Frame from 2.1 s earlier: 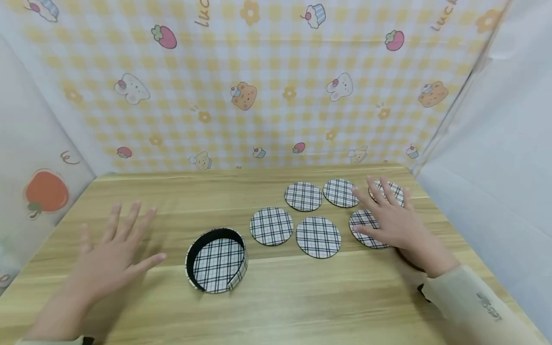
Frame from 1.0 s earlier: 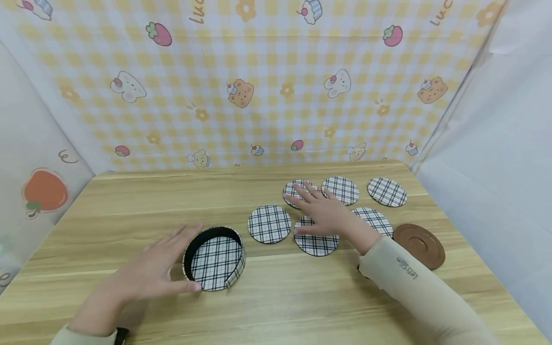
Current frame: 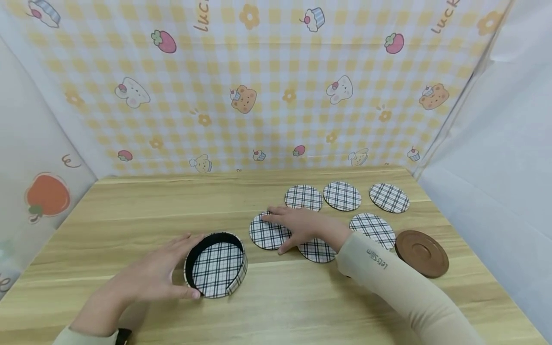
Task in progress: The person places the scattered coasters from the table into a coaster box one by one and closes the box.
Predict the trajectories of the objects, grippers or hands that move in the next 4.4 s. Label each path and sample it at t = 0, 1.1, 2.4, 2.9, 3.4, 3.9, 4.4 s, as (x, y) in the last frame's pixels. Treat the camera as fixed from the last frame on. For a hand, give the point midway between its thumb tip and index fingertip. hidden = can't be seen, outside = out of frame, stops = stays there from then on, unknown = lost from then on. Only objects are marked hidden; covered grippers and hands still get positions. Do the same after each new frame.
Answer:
round plaid coaster: (270, 231) (272, 224) (227, 248) (218, 253) (223, 259) stops
right hand: (265, 235) (266, 229) (223, 256) (213, 263) (220, 253) (265, 236) (294, 237)

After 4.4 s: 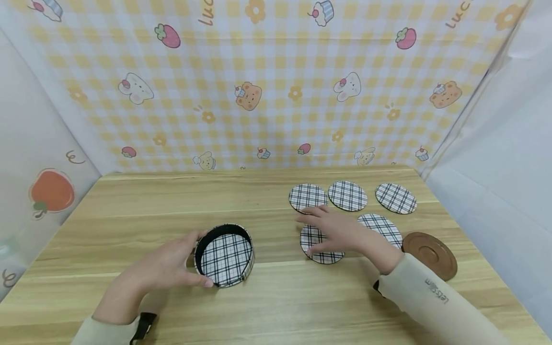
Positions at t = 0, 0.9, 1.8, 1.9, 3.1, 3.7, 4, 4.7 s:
round plaid coaster: (321, 242) (321, 242) (326, 238) (325, 237) (295, 237) (269, 239) (250, 242) (226, 252)
right hand: (298, 237) (322, 248) (323, 247) (322, 246) (291, 244) (266, 247) (248, 250) (226, 260)

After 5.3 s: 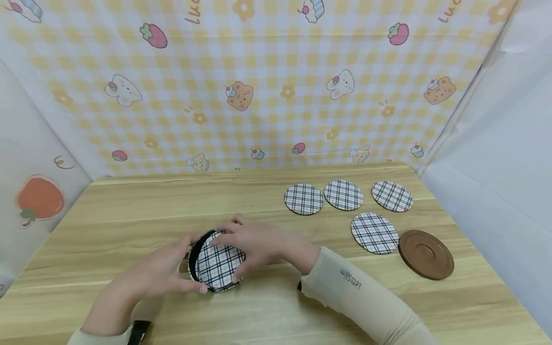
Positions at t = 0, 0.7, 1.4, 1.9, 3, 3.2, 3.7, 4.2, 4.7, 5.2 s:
round plaid coaster: (304, 199) (304, 199) (304, 199) (304, 199) (303, 199) (303, 200) (304, 199) (304, 203) (295, 212) (278, 221)
right hand: (216, 263) (235, 240) (285, 212) (300, 202) (302, 202) (302, 202) (305, 202) (305, 207) (296, 216) (278, 225)

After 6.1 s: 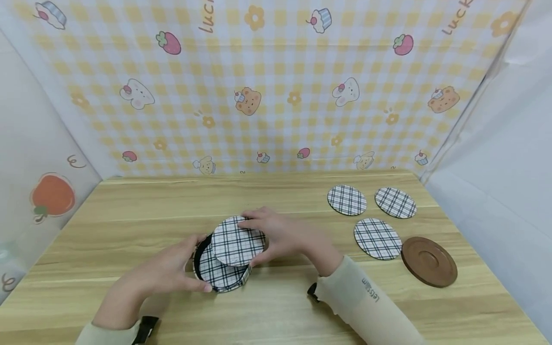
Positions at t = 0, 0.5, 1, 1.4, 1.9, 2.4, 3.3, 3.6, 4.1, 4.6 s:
round plaid coaster: (239, 241) (225, 254) (222, 257) (222, 258) stops
right hand: (240, 246) (226, 259) (224, 262) (223, 260) (234, 254) (254, 248) (312, 226) (332, 225) (356, 229) (371, 235)

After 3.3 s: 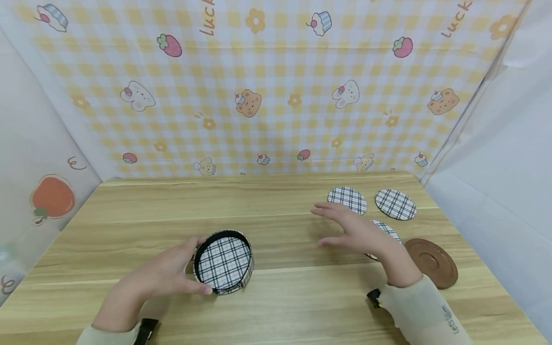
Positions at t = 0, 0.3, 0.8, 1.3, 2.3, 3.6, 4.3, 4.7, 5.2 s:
round plaid coaster: (384, 233) (384, 233) (384, 233) (384, 233) (378, 241) (355, 237) (331, 233) (316, 232) (293, 233)
right hand: (312, 228) (333, 226) (357, 231) (371, 237) (372, 246) (351, 242) (327, 237) (311, 237) (288, 238)

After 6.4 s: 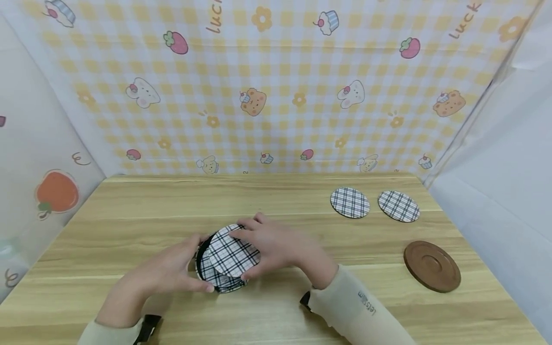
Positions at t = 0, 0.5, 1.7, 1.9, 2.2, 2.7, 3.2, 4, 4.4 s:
round plaid coaster: (235, 250) (223, 257) stops
right hand: (231, 257) (220, 263) (238, 254) (251, 247) (272, 239) (306, 225) (329, 211) (341, 204) (341, 205)

